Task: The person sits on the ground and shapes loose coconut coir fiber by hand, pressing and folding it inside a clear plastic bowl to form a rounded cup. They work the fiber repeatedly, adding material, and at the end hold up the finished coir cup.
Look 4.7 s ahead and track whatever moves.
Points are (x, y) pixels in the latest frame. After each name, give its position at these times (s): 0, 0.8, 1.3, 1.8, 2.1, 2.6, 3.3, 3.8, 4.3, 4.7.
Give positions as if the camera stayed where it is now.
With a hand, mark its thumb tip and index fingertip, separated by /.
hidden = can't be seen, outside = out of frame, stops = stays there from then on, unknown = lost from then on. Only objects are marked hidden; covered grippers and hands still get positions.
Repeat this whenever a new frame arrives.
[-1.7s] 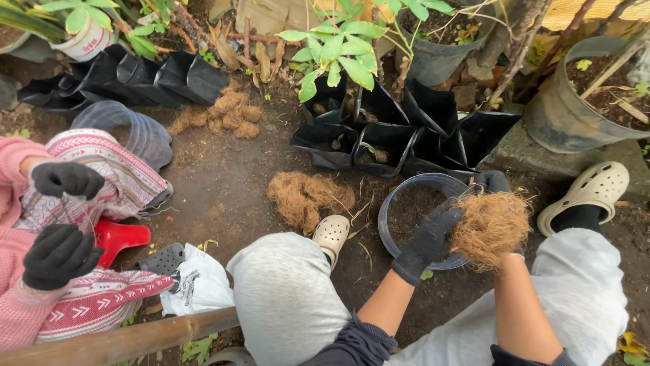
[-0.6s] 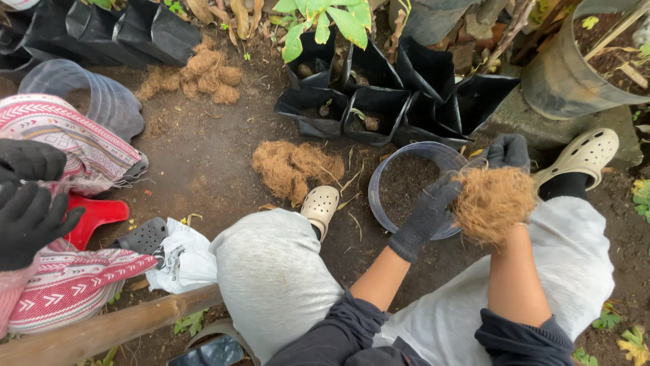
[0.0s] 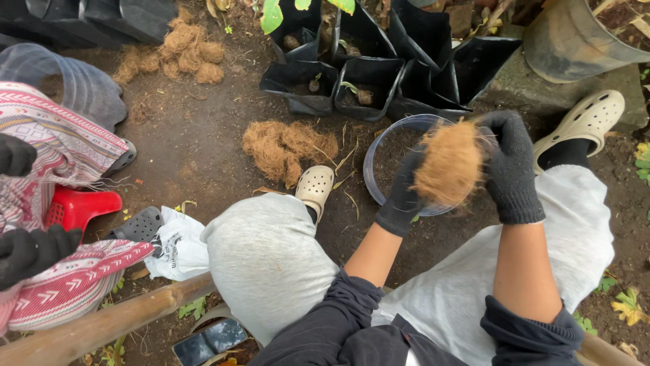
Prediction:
brown coconut coir fiber ball: (449, 165) (521, 175) (565, 199) (570, 170) (643, 156) (573, 175) (574, 147) (599, 146) (607, 154) (604, 150)
left hand: (448, 158)/(451, 140) (587, 181)/(592, 165) (644, 196)/(645, 178) outside outside (627, 157)/(624, 141) (649, 140)/(649, 125) outside/(646, 106) (648, 129)/(645, 116) (633, 127)/(631, 116)
right hand: (475, 131)/(481, 124) (624, 178)/(632, 155) outside outside outside outside outside outside outside outside

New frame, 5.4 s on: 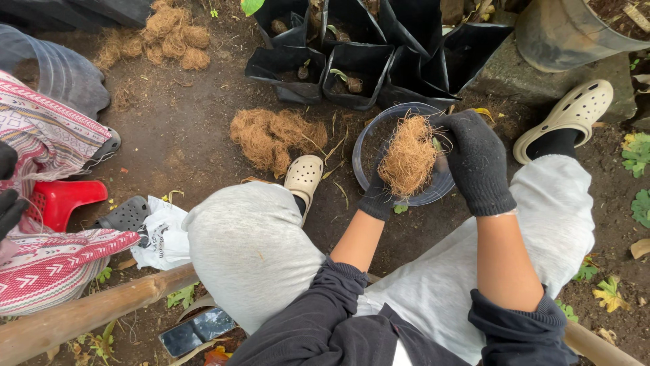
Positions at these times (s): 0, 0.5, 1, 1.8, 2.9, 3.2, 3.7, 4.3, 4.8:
brown coconut coir fiber ball: (409, 156) (432, 169) (404, 124) (436, 130) (416, 138) (484, 84) (403, 116) (397, 145) (414, 166)
left hand: (419, 145)/(427, 136) (415, 147)/(421, 133) (377, 131)/(385, 131) (408, 154)/(416, 136) (388, 132)/(405, 121) (384, 129)/(406, 115) (395, 137)/(386, 119) (394, 140)/(399, 144) (400, 136)/(412, 128)
right hand: (438, 147)/(439, 122) (439, 123)/(444, 125) (469, 128)/(474, 116) (468, 134)/(462, 118) (450, 115)/(447, 108) (490, 107)/(501, 96) (397, 170)/(406, 144) (408, 137)/(402, 139) (427, 135)/(412, 145)

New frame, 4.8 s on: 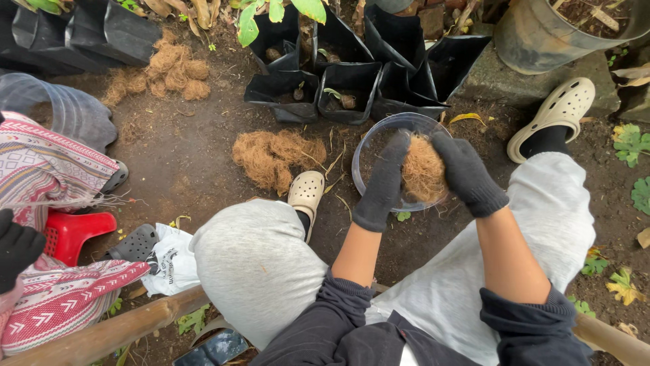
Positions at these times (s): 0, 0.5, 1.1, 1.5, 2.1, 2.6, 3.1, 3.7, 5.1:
brown coconut coir fiber ball: (422, 169) (393, 126) (407, 134) (415, 167) (423, 147) (421, 160) (429, 160) (412, 143) (385, 142)
left hand: (406, 142)/(417, 134) (362, 151)/(370, 135) (408, 140)/(408, 135) (390, 141)/(408, 135) (403, 139)/(402, 130) (399, 139)/(421, 134) (408, 139)/(406, 128) (402, 145)/(409, 139) (364, 130)/(379, 118)
right hand: (433, 138)/(419, 149) (437, 177)/(439, 149) (416, 135)/(417, 129) (437, 134)/(419, 130) (478, 118)/(470, 118) (426, 142)/(426, 130) (439, 131)/(437, 136) (423, 138)/(420, 132) (389, 116)/(382, 125)

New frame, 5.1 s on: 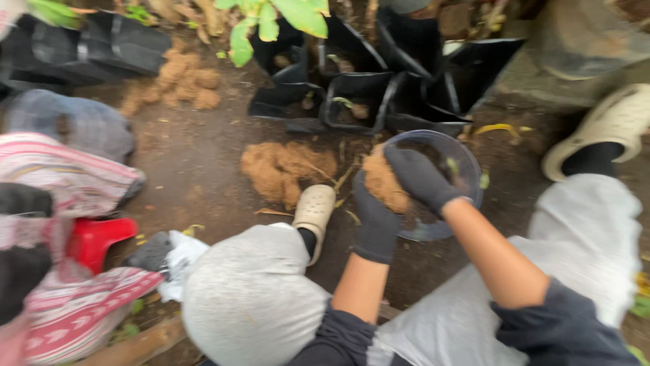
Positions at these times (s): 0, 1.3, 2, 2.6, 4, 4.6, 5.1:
brown coconut coir fiber ball: (384, 179) (354, 164) (379, 163) (364, 165) (376, 199) (353, 187) (357, 185)
left hand: (362, 165)/(379, 153) (343, 190)/(341, 166) (351, 188)/(351, 166) (356, 189)/(353, 169) (381, 212)/(373, 182) (340, 190)/(361, 176) (306, 188)/(323, 172)
right hand: (389, 152)/(383, 159) (388, 192)/(386, 176) (398, 234)/(388, 216) (383, 195)/(385, 171) (375, 224)/(377, 197) (348, 200)/(353, 184) (261, 102)/(270, 88)

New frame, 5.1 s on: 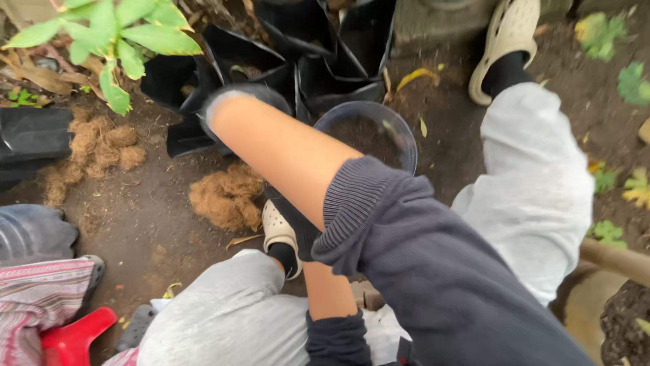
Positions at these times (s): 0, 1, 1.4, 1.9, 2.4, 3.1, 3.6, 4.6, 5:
brown coconut coir fiber ball: (322, 156) (327, 150) (327, 152) (382, 178) (379, 188) (347, 163) (375, 162) (351, 165) (363, 164)
left hand: (278, 178)/(288, 157) (318, 164)/(303, 161) (331, 159)/(329, 143) (335, 166)/(365, 142) (352, 158)/(347, 142) (332, 160)/(344, 143) (343, 162)/(355, 139) (319, 166)/(332, 142) (319, 158)/(351, 133)
right hand: (201, 111)/(205, 97) (331, 146)/(335, 117) (339, 151)/(340, 147) (383, 160)/(378, 147) (360, 145)/(359, 142) (349, 150)/(349, 144) (375, 125)/(383, 135) (361, 143)/(353, 140) (385, 112)/(360, 124)

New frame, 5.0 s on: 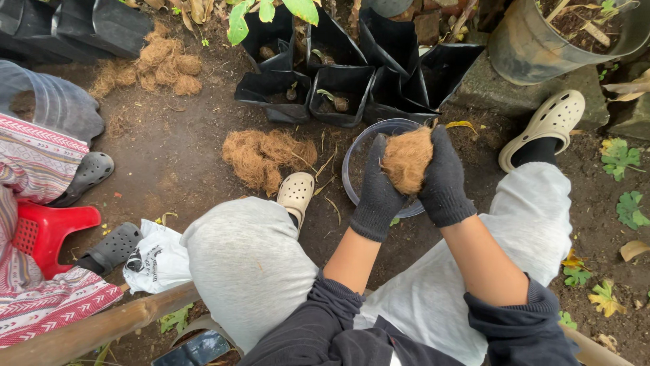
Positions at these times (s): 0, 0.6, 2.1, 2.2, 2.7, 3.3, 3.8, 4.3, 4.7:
brown coconut coir fiber ball: (407, 160) (405, 160) (398, 167) (398, 168) (397, 168) (394, 167) (404, 161) (414, 160) (419, 156)
left hand: (377, 140)/(408, 132) (381, 147)/(394, 136) (374, 148)/(387, 139) (374, 148)/(387, 140) (372, 150)/(386, 142) (369, 148)/(386, 141) (378, 149)/(390, 138) (401, 158)/(413, 147) (396, 156)/(410, 143)
right hand: (444, 127)/(418, 129) (407, 147)/(409, 133) (403, 151)/(398, 135) (403, 151)/(398, 136) (402, 150)/(397, 137) (395, 154)/(394, 139) (416, 131)/(412, 133) (427, 123)/(424, 129) (438, 115)/(436, 124)

